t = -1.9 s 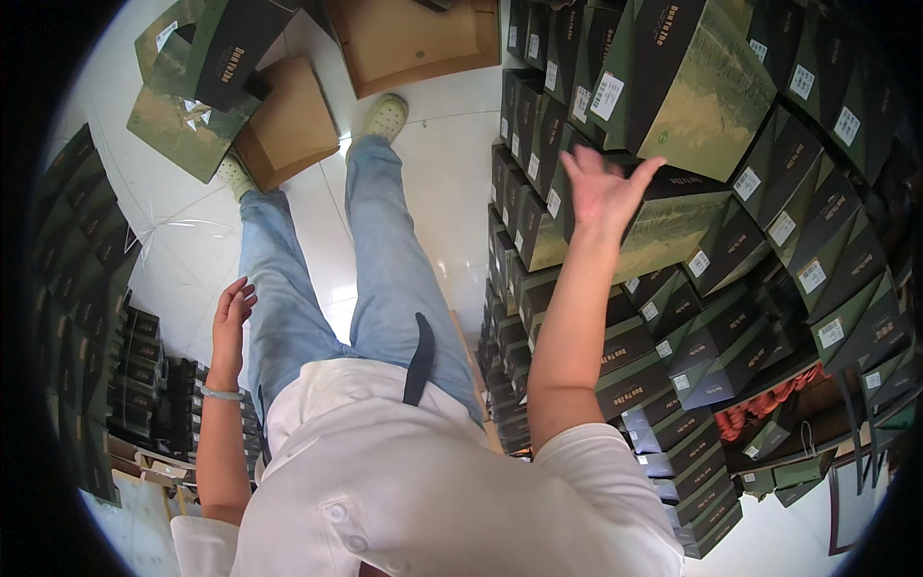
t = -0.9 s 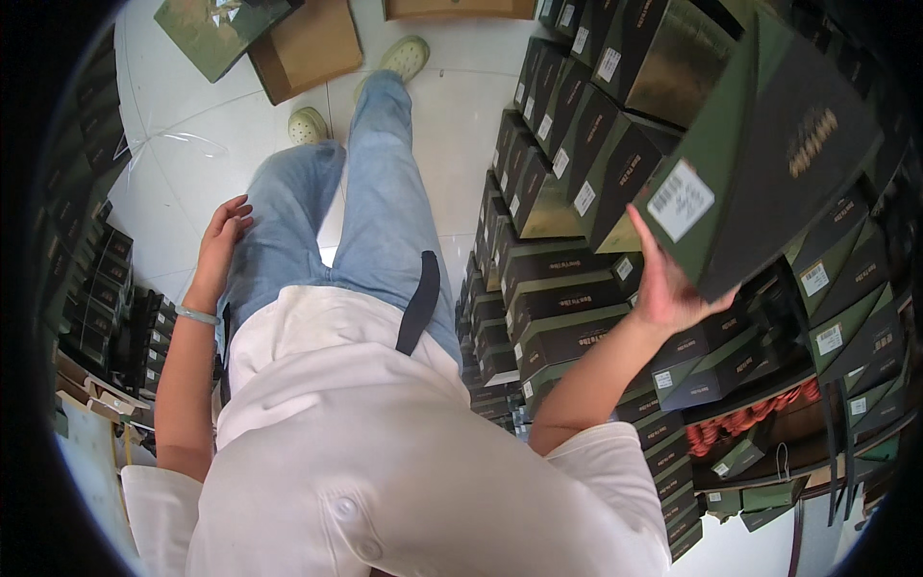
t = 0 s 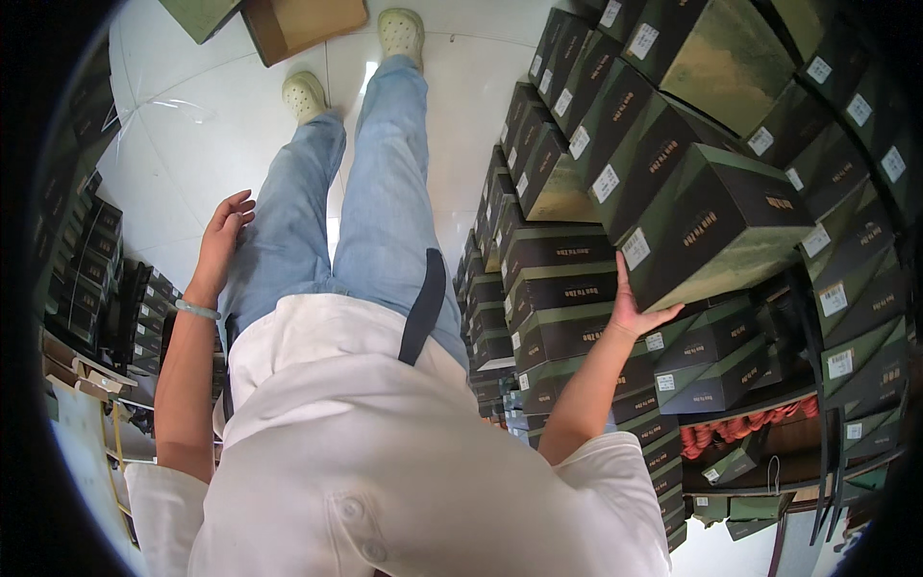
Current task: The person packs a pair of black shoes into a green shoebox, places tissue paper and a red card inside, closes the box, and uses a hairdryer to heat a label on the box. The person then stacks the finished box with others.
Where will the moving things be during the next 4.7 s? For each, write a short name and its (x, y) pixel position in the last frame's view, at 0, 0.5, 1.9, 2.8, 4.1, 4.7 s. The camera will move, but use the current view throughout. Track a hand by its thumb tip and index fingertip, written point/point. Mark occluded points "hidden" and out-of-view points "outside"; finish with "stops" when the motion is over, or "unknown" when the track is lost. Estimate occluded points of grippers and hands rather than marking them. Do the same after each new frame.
green and black shoebox with barcode sticker: (712, 225) (728, 253) hidden hidden hidden hidden
left hand: (237, 215)/(251, 194) (183, 222)/(187, 204) unknown
right hand: (686, 303)/(675, 262) (537, 133)/(534, 129) unknown

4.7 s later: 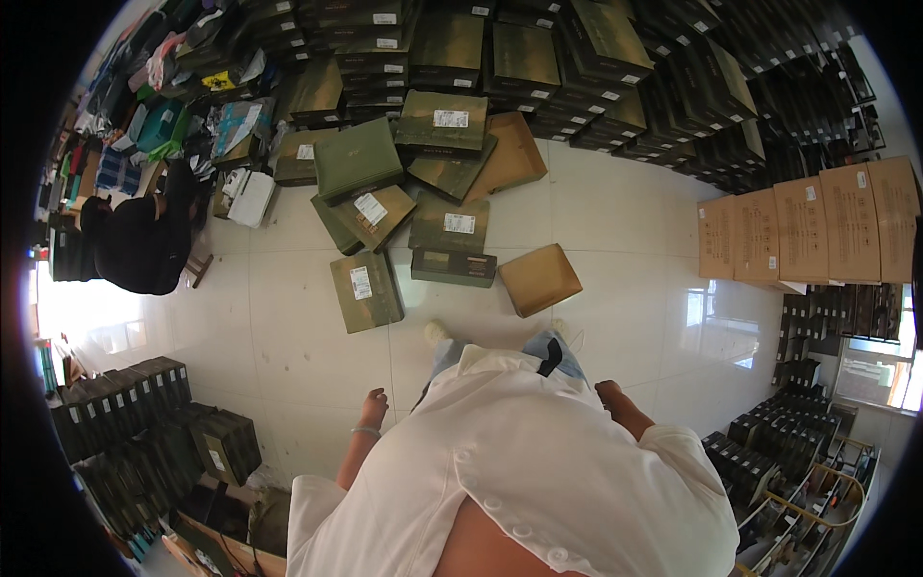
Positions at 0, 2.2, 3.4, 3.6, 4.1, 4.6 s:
left hand: (384, 396)/(385, 387) (514, 343)/(500, 342) (552, 561)/(578, 575) (550, 569)/outside outside outside
right hand: (589, 385)/(592, 388) (582, 205)/(596, 203) (302, 337)/(290, 332) (270, 336)/(260, 330) (277, 475)/(267, 470) (301, 553)/(303, 547)

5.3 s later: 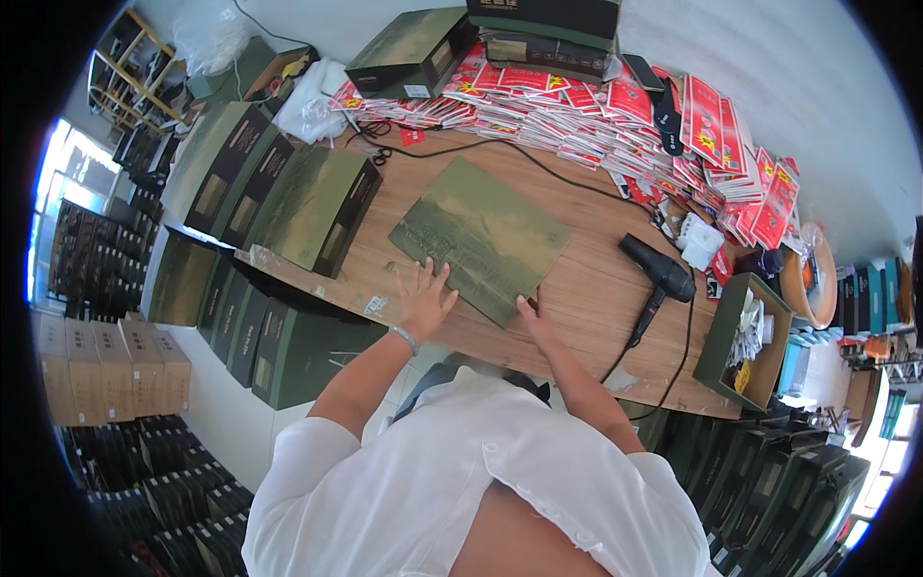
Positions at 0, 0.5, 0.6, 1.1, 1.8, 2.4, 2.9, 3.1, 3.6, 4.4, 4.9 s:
green shoebox with plain hinged lid: (480, 241) (475, 273) (482, 271) (465, 259) (448, 244) (458, 231) (427, 219) (420, 217) stops
green shoebox with white shipping label: (628, 438) (628, 438) (628, 438) (628, 438) (628, 438) (628, 438) (628, 438) (628, 438) (628, 438) (631, 438) (639, 497)
left hand: (453, 292)/(446, 267) (387, 272)/(401, 276) (393, 271)/(406, 279) (364, 255)/(391, 265) (381, 271)/(380, 263) (369, 281)/(368, 268) (345, 273)/(344, 263) (343, 273)/(330, 248) (557, 405)/(574, 392) (628, 404)/(621, 390) (639, 459)/(622, 451)
right hand: (519, 298)/(540, 284) (545, 320)/(539, 321) (549, 315)/(537, 317) (541, 310)/(524, 310) (552, 249)/(541, 245) (474, 218)/(498, 201) (473, 274)/(488, 259) (540, 371)/(556, 367) (561, 475)/(549, 478) (603, 467)/(595, 457) (618, 538)/(609, 527)

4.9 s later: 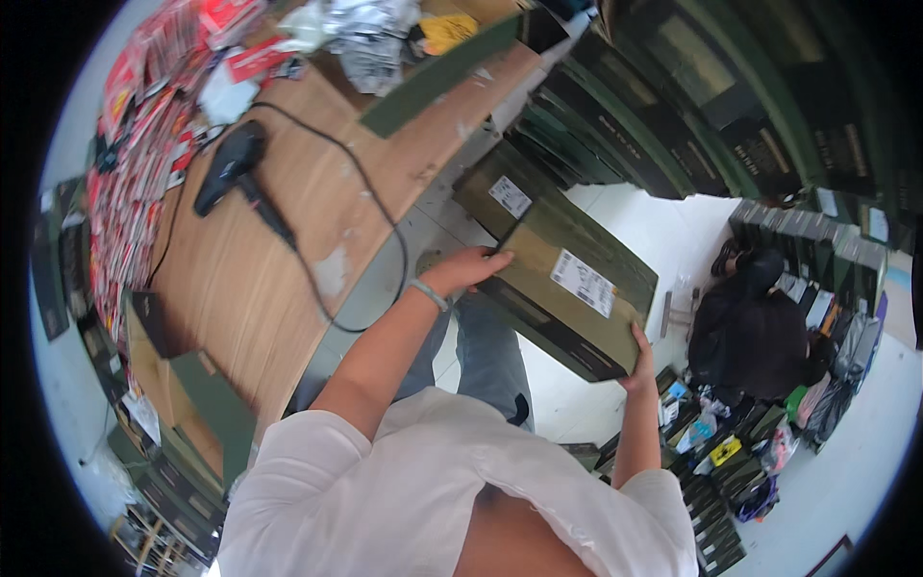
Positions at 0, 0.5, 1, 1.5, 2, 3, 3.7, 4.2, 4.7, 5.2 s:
green shoebox with white shipping label: (573, 288) (384, 364) (236, 359) (240, 336) (240, 324) (233, 324) (236, 337) (233, 300) (255, 274) (189, 254)
black hairdryer: (234, 164) (234, 164) (234, 164) (234, 164) (227, 168) (209, 162) stops
left hand: (510, 256)/(499, 262) (283, 370)/(297, 339) (273, 422)/(282, 410) (299, 402)/(296, 392) (297, 392)/(305, 385) (273, 386)/(276, 384) (274, 402)/(282, 395) (232, 388)/(250, 379) (238, 381)/(254, 365) (207, 384)/(211, 369)
right hand: (636, 327)/(616, 320) (569, 366)/(539, 340) (229, 291)/(254, 286) (231, 263)/(261, 233) (271, 183)/(280, 194) (222, 296)/(231, 269) (215, 294)/(241, 274) (227, 217)/(229, 184) (288, 201)/(322, 204) (210, 284)/(216, 267)

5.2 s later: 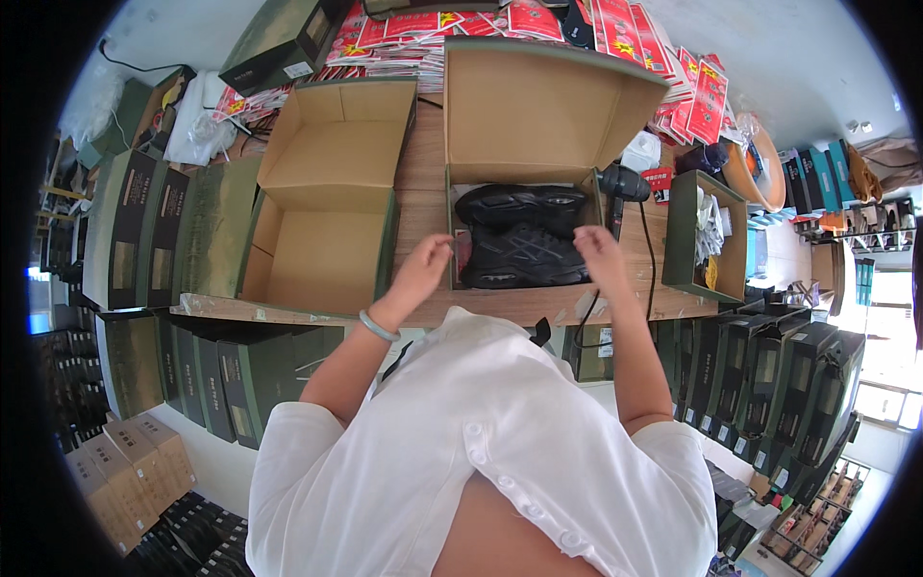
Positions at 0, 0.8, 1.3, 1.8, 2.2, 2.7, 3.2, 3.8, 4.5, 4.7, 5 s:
black sneaker: (525, 260) (544, 244) (598, 202) (512, 252) stops
white tissue paper sheet: hidden (458, 198) (506, 200) (279, 150) (210, 270) (201, 221) (305, 195) (328, 177) (321, 187) (315, 184) (335, 189)
left hand: (445, 247)/(448, 241) (474, 247)/(457, 241) (479, 158)/(483, 177) unknown
right hand: (576, 235)/(579, 230) (563, 263)/(572, 233) (599, 233)/(609, 209) (536, 277)/(545, 245) (424, 236)/(445, 178) (349, 262)/(353, 264) (366, 262)/(356, 269) (367, 253)/(375, 259) (375, 226)/(399, 193) (368, 255)/(381, 215) (386, 267)/(380, 235)

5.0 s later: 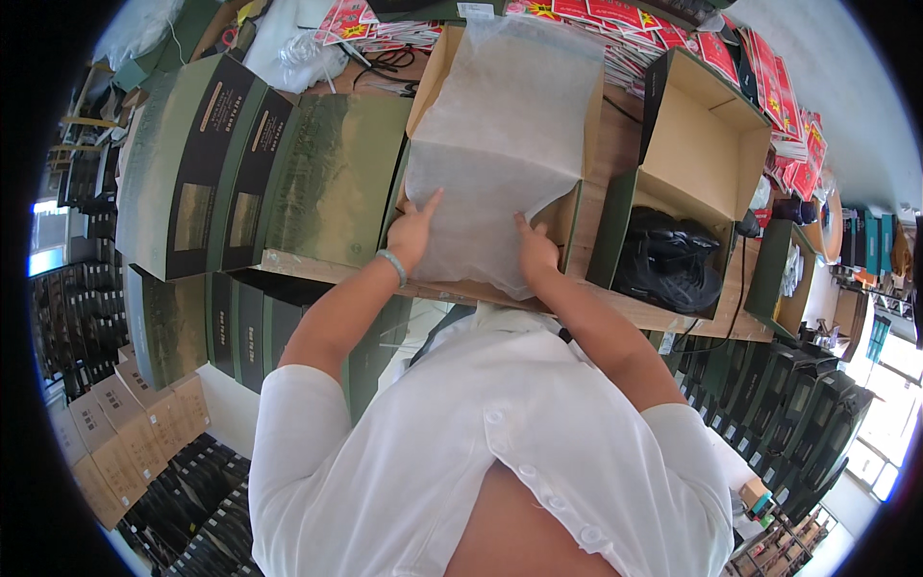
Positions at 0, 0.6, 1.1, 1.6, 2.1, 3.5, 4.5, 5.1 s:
black sneaker: (668, 271) (668, 271) (668, 271) (668, 271) (672, 271) (475, 264) stops
black sneaker: (677, 231) (677, 231) (677, 231) (677, 231) (677, 231) (677, 231) (646, 228) (645, 235)
left hand: (414, 226)/(438, 187) (442, 239)/(450, 193) (439, 278)/(461, 216) (454, 205)/(444, 171) (452, 275)/(454, 258) (410, 278)/(380, 265) (414, 263)/(397, 244) (418, 263)/(406, 250)
right hand: (527, 249)/(524, 213) (517, 270)/(524, 226) (505, 282)/(509, 233) (514, 224)/(523, 207) (648, 271)/(661, 258) (410, 234)/(446, 235) (686, 258)/(685, 218) (682, 264)/(679, 221)

